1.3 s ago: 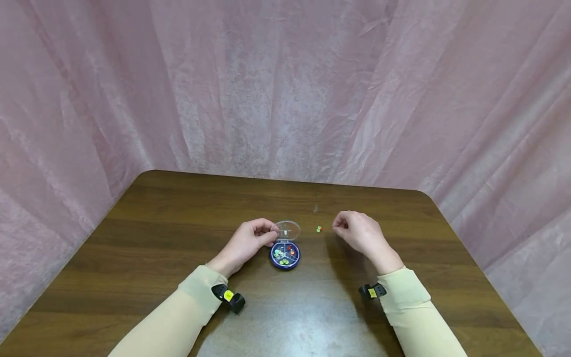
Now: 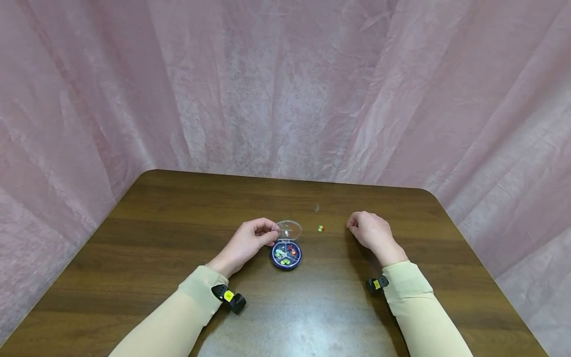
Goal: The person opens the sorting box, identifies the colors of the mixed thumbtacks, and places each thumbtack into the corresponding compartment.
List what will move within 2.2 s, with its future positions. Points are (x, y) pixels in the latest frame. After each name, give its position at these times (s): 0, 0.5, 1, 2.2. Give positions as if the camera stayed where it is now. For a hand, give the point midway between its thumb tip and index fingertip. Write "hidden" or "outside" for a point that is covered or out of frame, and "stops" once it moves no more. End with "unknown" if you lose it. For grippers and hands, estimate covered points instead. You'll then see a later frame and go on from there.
red thumbtack: hidden (342, 235) hidden (316, 216)
right hand: (348, 228) (340, 234) (341, 234) (315, 218)

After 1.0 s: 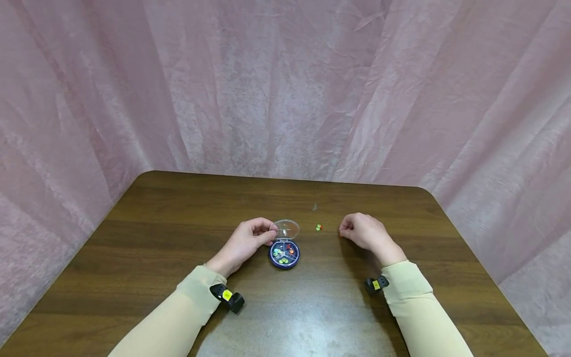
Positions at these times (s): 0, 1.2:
right hand: (338, 233) (312, 217)

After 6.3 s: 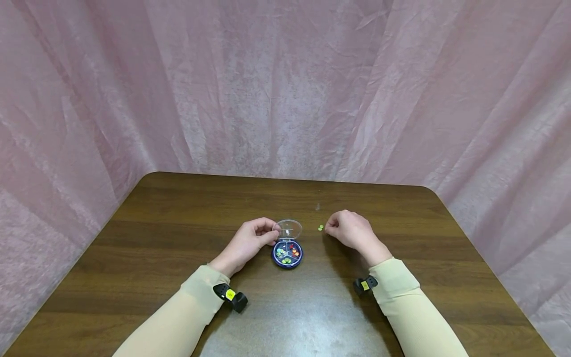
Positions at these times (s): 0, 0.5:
right hand: (327, 230) (304, 223)

